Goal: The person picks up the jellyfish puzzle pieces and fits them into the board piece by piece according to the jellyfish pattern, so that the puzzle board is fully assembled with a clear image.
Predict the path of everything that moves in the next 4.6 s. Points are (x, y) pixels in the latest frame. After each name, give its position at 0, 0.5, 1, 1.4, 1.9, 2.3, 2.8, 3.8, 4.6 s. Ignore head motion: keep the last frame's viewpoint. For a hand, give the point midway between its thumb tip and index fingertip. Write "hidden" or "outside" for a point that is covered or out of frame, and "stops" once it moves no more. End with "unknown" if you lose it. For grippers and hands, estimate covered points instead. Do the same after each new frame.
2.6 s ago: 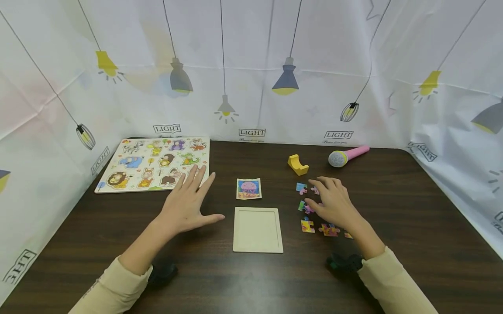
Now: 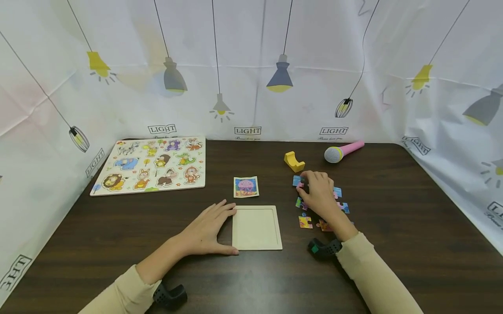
blue and pink corner puzzle piece: (298, 181) (296, 182) (292, 183) (285, 184) (270, 191) (257, 201) (247, 212) (242, 214) (242, 214)
right hand: (306, 182) (306, 180) (303, 178) (297, 180) (282, 187) (269, 195) (259, 206) (254, 213) (254, 217)

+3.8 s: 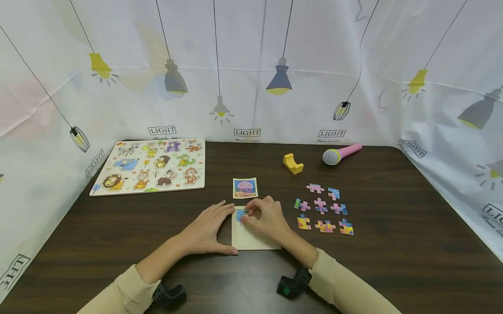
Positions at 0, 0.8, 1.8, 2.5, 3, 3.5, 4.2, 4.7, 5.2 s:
right hand: (253, 214) (253, 218) (266, 201) (313, 174) (325, 179) (323, 189) stops

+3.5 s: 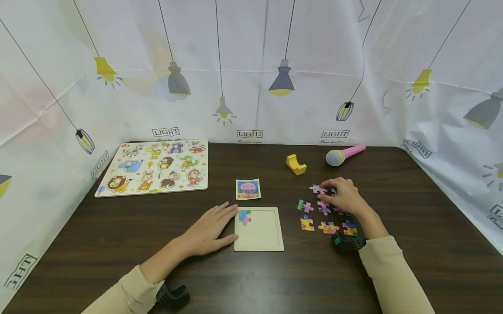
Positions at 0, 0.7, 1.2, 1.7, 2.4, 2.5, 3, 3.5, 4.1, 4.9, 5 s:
pink jellyfish head puzzle piece: (318, 188) (317, 188) (318, 189) (319, 189) (308, 185) (306, 185) (292, 192) (273, 201) (260, 210) (255, 215) (255, 215)
right hand: (326, 190) (325, 187) (323, 187) (324, 187) (316, 183) (314, 183) (301, 188) (283, 198) (271, 206) (267, 210) (267, 210)

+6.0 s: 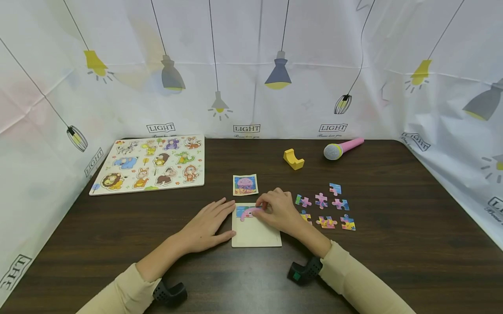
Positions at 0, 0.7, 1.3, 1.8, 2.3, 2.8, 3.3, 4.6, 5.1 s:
blue and pink corner puzzle piece: (335, 188) (335, 188) (335, 188) (335, 188) (335, 188) (336, 190) (337, 190) (326, 183) (306, 186)
right hand: (263, 209) (266, 205) (287, 189) (312, 181) (331, 182) (338, 186) (339, 187) (331, 177) (311, 181)

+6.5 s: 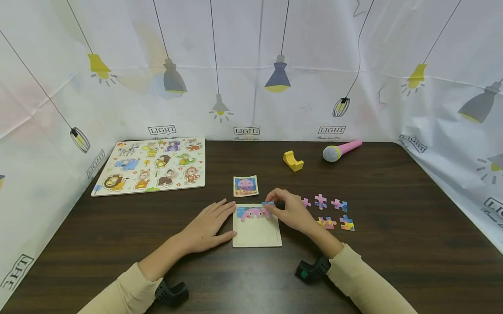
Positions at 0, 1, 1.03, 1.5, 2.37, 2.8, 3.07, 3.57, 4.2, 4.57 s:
right hand: (274, 203) (274, 207) (274, 207) (273, 208) (279, 200) (291, 195) (298, 194) (305, 199) (304, 198) (303, 195)

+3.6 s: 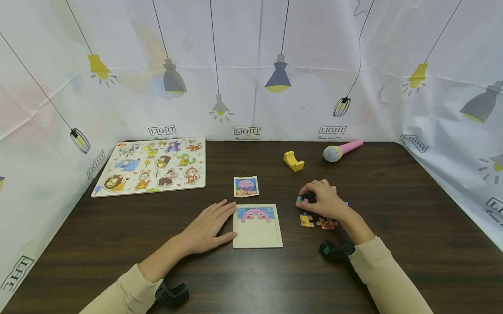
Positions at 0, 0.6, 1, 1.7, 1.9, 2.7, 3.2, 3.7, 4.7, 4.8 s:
green and pink edge puzzle piece: (303, 201) (302, 200) (299, 200) (288, 202) (283, 204) (263, 215) (251, 218) (244, 222) stops
right hand: (306, 199) (305, 198) (303, 195) (294, 195) (289, 198) (270, 208) (259, 210) (250, 215) (252, 218) (252, 219)

